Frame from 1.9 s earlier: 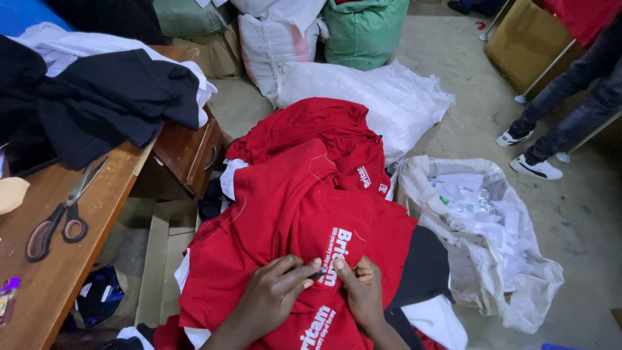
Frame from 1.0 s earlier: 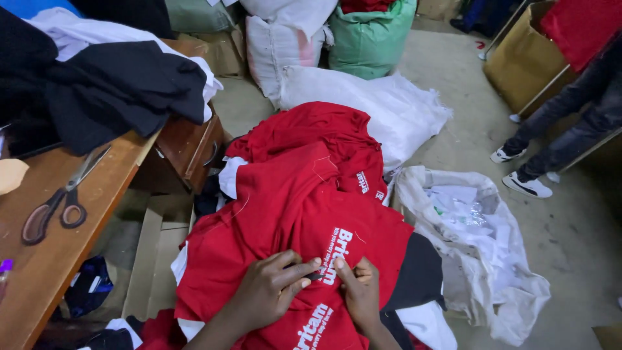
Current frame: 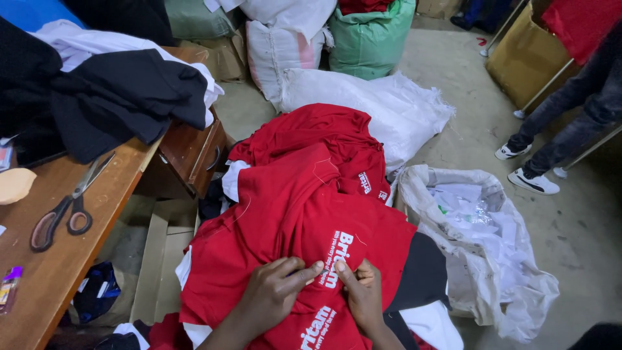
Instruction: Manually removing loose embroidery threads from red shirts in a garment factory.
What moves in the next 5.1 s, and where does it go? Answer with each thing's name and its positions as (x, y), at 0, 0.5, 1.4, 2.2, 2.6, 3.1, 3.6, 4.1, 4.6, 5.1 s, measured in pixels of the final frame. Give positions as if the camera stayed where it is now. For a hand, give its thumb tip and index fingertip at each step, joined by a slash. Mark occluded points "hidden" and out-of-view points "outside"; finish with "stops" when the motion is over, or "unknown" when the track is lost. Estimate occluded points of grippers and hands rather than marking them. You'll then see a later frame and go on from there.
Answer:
red Britam shirt: (306, 250) (304, 248) (302, 249) (305, 245) (314, 240) (311, 242) stops
right hand: (339, 265)/(335, 258) (340, 264)/(335, 257) (330, 268)/(326, 262) (332, 251)/(333, 263) (336, 251)/(331, 257) (336, 253)/(331, 258) (333, 252)/(332, 262) (335, 251)/(327, 247) (334, 251)/(328, 252) (335, 253)/(333, 249)

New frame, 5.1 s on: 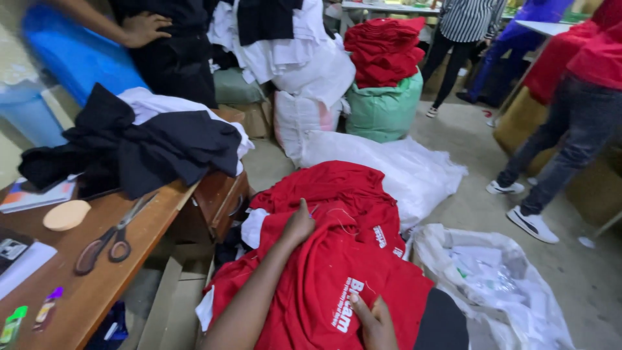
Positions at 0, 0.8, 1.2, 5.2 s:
left hand: (309, 220)/(301, 198) (319, 212)/(311, 189) (317, 217)/(308, 196) (352, 334)/(362, 295)

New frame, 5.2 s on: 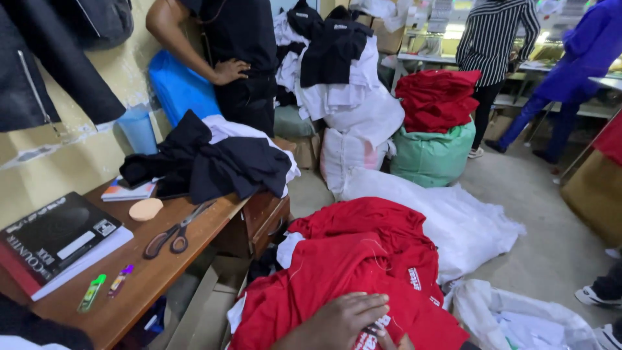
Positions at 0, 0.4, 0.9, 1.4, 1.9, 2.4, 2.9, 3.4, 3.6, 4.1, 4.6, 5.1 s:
red Britam shirt: hidden (350, 303) (352, 308) (354, 313) (354, 315) (353, 311) (352, 320) (353, 316) (356, 310) stops
purple thread snips: (371, 331) (359, 322) (347, 314) outside (326, 282) (355, 346) (357, 324) (359, 301) (365, 311) (374, 317) (372, 318) (373, 313)

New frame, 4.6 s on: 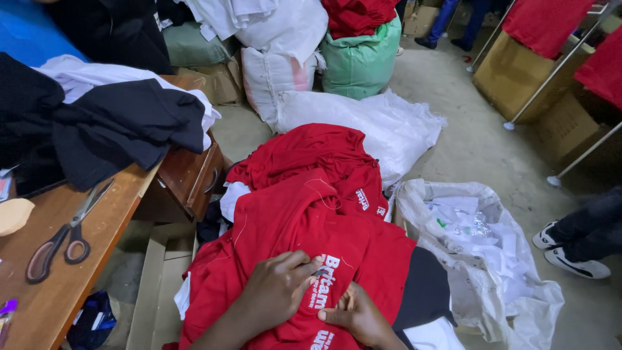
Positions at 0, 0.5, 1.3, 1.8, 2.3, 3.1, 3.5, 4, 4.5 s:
red Britam shirt: (299, 261) (301, 261) hidden hidden (293, 259) (293, 271) (287, 268) (288, 262) (293, 262)
purple thread snips: (314, 273) (314, 271) hidden hidden (25, 334) stops
green lighter: outside outside outside outside outside (281, 304) (283, 301) (289, 302) (286, 297)
left hand: (307, 280)/(319, 262) (309, 278)/(316, 258) (232, 268)/(237, 248) (42, 307)/(22, 302) outside (278, 276)/(290, 306) (280, 274)/(296, 304) (285, 274)/(297, 307) (283, 268)/(297, 302)

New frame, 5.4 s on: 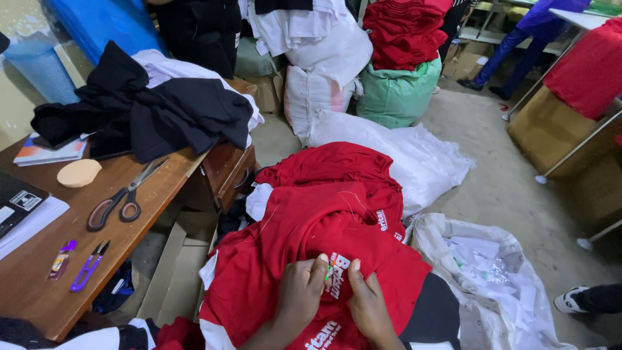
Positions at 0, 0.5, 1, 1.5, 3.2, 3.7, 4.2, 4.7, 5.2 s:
purple thread snips: (89, 267) (89, 267) (89, 267) (89, 267) (89, 267) (175, 246) (330, 287) (310, 280) (322, 291)
green lighter: (328, 272) (321, 272) hidden hidden (25, 258) (34, 271) stops
left hand: (323, 256)/(327, 287) (317, 254)/(321, 284) (324, 266)/(322, 290) (322, 275)/(317, 295) (55, 252)/(52, 236) (177, 236)/(178, 227) (319, 280)/(329, 271) (308, 280)/(315, 265) (322, 296)/(333, 275)
right hand: (355, 261)/(345, 281) (362, 288)/(364, 248) (365, 252)/(352, 254) (374, 248)/(345, 249) unknown

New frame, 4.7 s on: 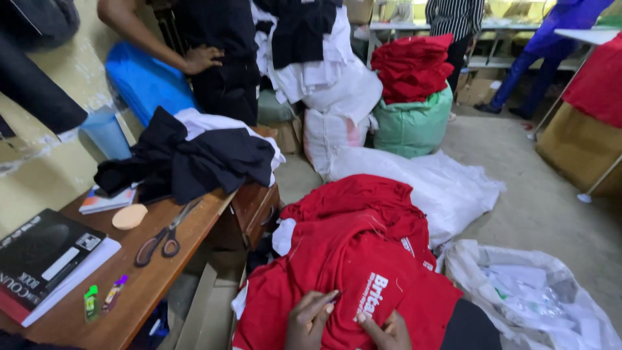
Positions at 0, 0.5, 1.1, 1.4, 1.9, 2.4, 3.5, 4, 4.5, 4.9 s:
red Britam shirt: (347, 285) (347, 288) (349, 287) (349, 287) (347, 290) (349, 287) (348, 290) (371, 291) (364, 270) (359, 258)
purple thread snips: (330, 301) (342, 311) (347, 315) (350, 315) (347, 318) (329, 321) (346, 303) (288, 309) (346, 217) (359, 196)
left hand: (330, 305)/(336, 290) (345, 320)/(353, 297) (344, 320)/(352, 306) (341, 320)/(352, 308) (348, 324)/(353, 310) (353, 321)/(355, 307) (325, 312)/(354, 283) (310, 322)/(328, 328) (340, 324)/(366, 328) (363, 200)/(367, 206)
right hand: (357, 315)/(356, 306) (352, 324)/(356, 311) (353, 325)/(355, 311) (354, 326)/(356, 313) (358, 331)/(370, 331) (352, 331)/(358, 319) (391, 248)/(384, 251) outside/(472, 340) (375, 203)/(386, 213) (350, 206)/(351, 210)

